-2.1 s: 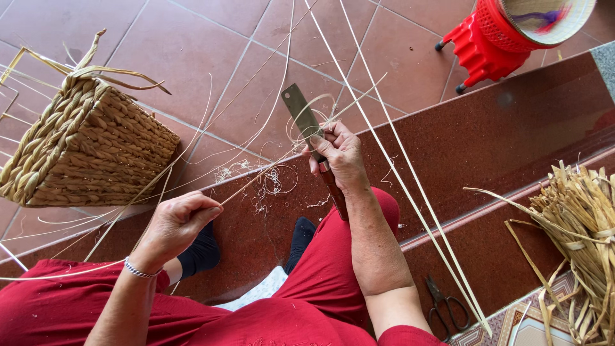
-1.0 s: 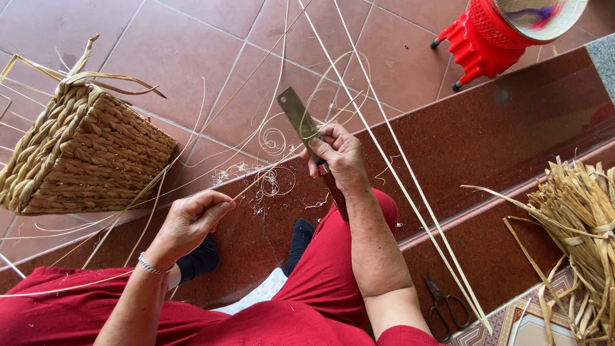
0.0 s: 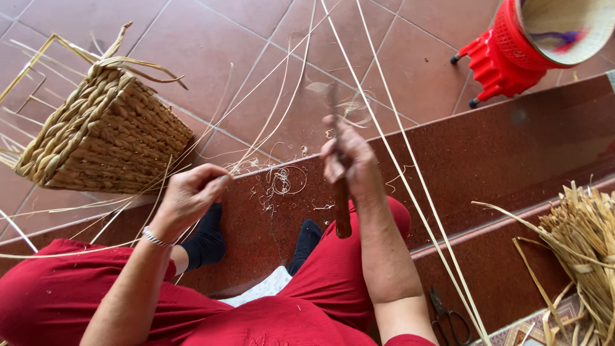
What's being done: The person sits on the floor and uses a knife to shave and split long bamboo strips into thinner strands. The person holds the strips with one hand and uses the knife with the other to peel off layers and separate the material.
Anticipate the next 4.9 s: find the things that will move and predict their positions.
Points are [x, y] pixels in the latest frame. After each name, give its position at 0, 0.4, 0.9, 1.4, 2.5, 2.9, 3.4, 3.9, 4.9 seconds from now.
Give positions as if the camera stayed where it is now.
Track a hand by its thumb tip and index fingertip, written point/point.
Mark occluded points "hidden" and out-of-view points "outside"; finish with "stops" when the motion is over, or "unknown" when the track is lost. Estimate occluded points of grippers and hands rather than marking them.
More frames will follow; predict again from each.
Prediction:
knife with wooden handle: [339, 161] [288, 189] [327, 163] [386, 143] [355, 105] [329, 133] [307, 118] [267, 142] [205, 179]
long thin bamboo strip: [231, 173] [255, 180] [225, 194] [172, 172] outside outside [110, 192] [132, 143] hidden
left hand: [226, 180]/[231, 178] [249, 189]/[256, 189] [215, 201]/[223, 200] [167, 178]/[172, 172] [85, 234]/[86, 237] outside [165, 158]/[166, 164] outside [193, 250]/[166, 238]
right hand: [344, 138]/[333, 122] [282, 173]/[276, 162] [328, 144]/[323, 133] [399, 117]/[390, 111] [353, 82]/[345, 81] [331, 118]/[296, 102] [306, 91]/[283, 94] [318, 45]/[306, 52] [197, 175]/[189, 177]

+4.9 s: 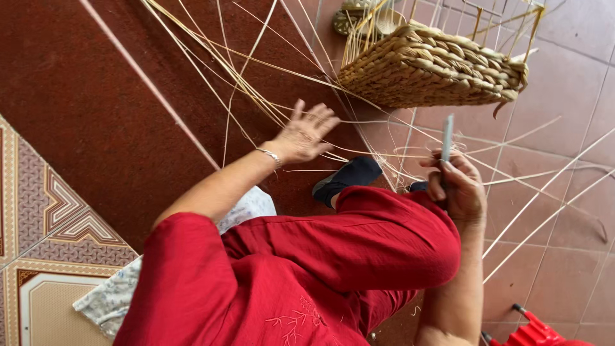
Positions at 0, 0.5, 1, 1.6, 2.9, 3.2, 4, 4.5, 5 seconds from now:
knife with wooden handle: [444, 168] [451, 199] [429, 206] [429, 201] [432, 223] [433, 233] [415, 211] [415, 226] [429, 238]
long thin bamboo strip: [384, 156] [384, 156] [384, 156] [332, 123] [602, 180] outside outside outside outside
left hand: [331, 146]/[336, 117] [289, 119]/[283, 118] [314, 93]/[307, 66] [274, 151]/[277, 149] [423, 122]/[419, 118] [441, 145]/[442, 141] [380, 189]/[398, 170] [396, 179]/[397, 177] [384, 169]/[387, 164]
right hand: [448, 162]/[439, 151] [453, 195]/[451, 183] [435, 204]/[431, 197] [430, 201]/[428, 195] [453, 217]/[454, 205] [453, 229]/[452, 205] [430, 204]/[428, 191] [449, 221]/[450, 196] [448, 233]/[463, 220]

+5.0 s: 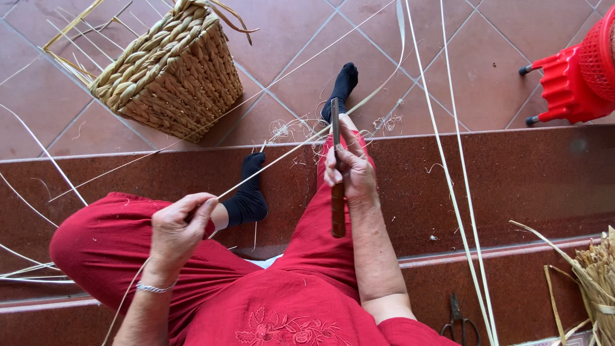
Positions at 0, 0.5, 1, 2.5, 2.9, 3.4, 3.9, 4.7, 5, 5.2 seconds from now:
knife with wooden handle: [337, 166] [409, 145] [308, 197] [300, 192] [346, 194] [285, 225] [282, 216] [279, 221] [288, 210] [292, 205]
long thin bamboo strip: [217, 198] [167, 199] [205, 204] [232, 225] [218, 183] [243, 211] [241, 217] [242, 228] [232, 235] [226, 238]
left hand: [213, 203]/[213, 196] [163, 202]/[162, 201] [204, 210]/[201, 205] [227, 234]/[233, 234] [217, 197]/[209, 188] [237, 223]/[237, 208] [239, 222]/[246, 222] [236, 238]/[240, 232] [225, 246]/[231, 238] [216, 250]/[223, 241]
right hand: [341, 147]/[341, 120] [419, 121]/[434, 104] [309, 176]/[292, 156] [298, 170]/[286, 160] [353, 182]/[332, 156] [278, 205]/[269, 199] [278, 200]/[270, 189] [272, 206]/[269, 200] [283, 195]/[281, 190] [289, 189]/[286, 183]

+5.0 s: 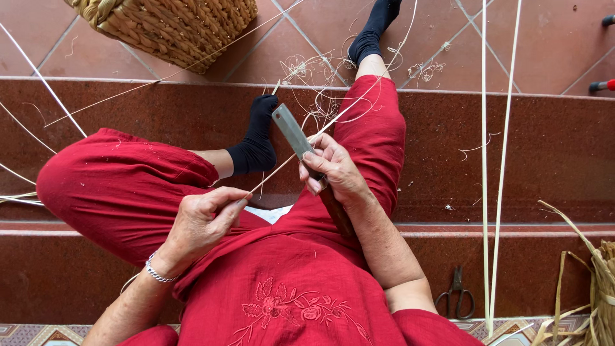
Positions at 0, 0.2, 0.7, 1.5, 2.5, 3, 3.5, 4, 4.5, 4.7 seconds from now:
knife with wooden handle: [313, 170] [318, 164] [342, 147] [367, 134] [317, 172] [335, 155] [357, 144] [371, 140] [331, 160] [331, 160]
long thin bamboo strip: [250, 192] [243, 194] [225, 202] [217, 179] [288, 159] [255, 181] [220, 205] [175, 219] [294, 161] [300, 158]
left hand: [242, 203]/[249, 194] [233, 206]/[240, 197] [214, 216]/[220, 203] [105, 235]/[120, 221] [284, 164]/[280, 163] [247, 188]/[249, 187] [209, 213]/[212, 213] [157, 224]/[160, 223] [293, 169]/[294, 158] [296, 165]/[295, 161]
right hand: [309, 153]/[307, 146] [317, 146]/[314, 139] [340, 129]/[340, 122] [369, 115]/[369, 108] [312, 155]/[310, 147] [336, 137]/[332, 127] [358, 129]/[357, 120] [373, 121]/[375, 115] [330, 143]/[330, 135] [330, 145]/[329, 137]

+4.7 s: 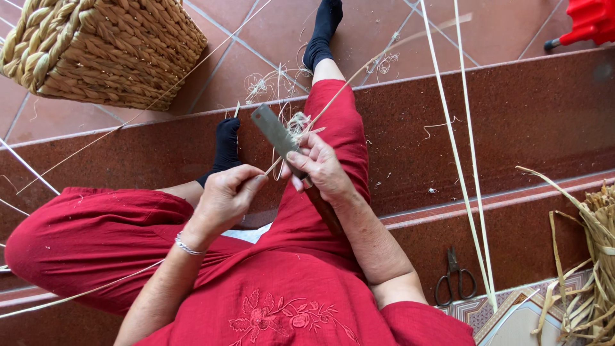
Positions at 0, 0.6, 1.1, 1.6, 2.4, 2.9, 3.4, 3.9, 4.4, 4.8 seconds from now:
knife with wooden handle: [297, 168] [321, 150] [341, 141] [386, 109] [378, 126] [437, 160] [437, 164] [418, 155] [392, 170] [382, 173]
long thin bamboo strip: [265, 173] [220, 211] [176, 234] [161, 234] [204, 174] [164, 158] [258, 149] [251, 138] [315, 149] [361, 149]
left hand: [263, 180]/[262, 177] [214, 219]/[220, 217] [163, 243]/[173, 240] [146, 246]/[156, 238] [195, 183]/[198, 176] [158, 166]/[159, 159] [253, 154]/[256, 146] [250, 144]/[253, 132] [323, 155]/[321, 148] [365, 154]/[364, 152]
right hand: [292, 154]/[290, 146] [317, 136]/[316, 129] [340, 123]/[339, 115] [392, 99]/[388, 94] [381, 113]/[380, 74] [420, 144]/[429, 123] [419, 154]/[415, 142] [412, 144]/[410, 139] [417, 135]/[382, 150] [392, 145]/[378, 149]

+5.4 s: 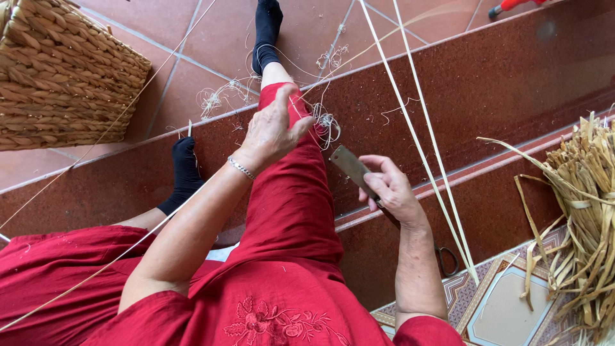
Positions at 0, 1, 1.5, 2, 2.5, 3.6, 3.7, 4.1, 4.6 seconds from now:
knife with wooden handle: [375, 191] [348, 175] [295, 248] [330, 194] [254, 185] [157, 211] [183, 209] [229, 205] [217, 220]
long thin bamboo strip: [283, 108] [146, 213] [144, 32] [133, 66] [187, 183] [82, 251] [107, 251] [180, 210] [184, 229]
left hand: [307, 117]/[292, 91] [98, 238]/[107, 215] outside [131, 42]/[143, 48] [187, 190]/[184, 184] [71, 284]/[60, 255] [105, 263]/[99, 243] [182, 217]/[180, 212] [184, 240]/[185, 235]
right hand: [367, 173]/[360, 158] [328, 163]/[332, 165] [294, 242]/[280, 238] [334, 157]/[315, 144] [235, 163]/[219, 151] [152, 194]/[115, 174] [172, 193]/[145, 171] [210, 191]/[202, 179] [196, 211]/[195, 205]

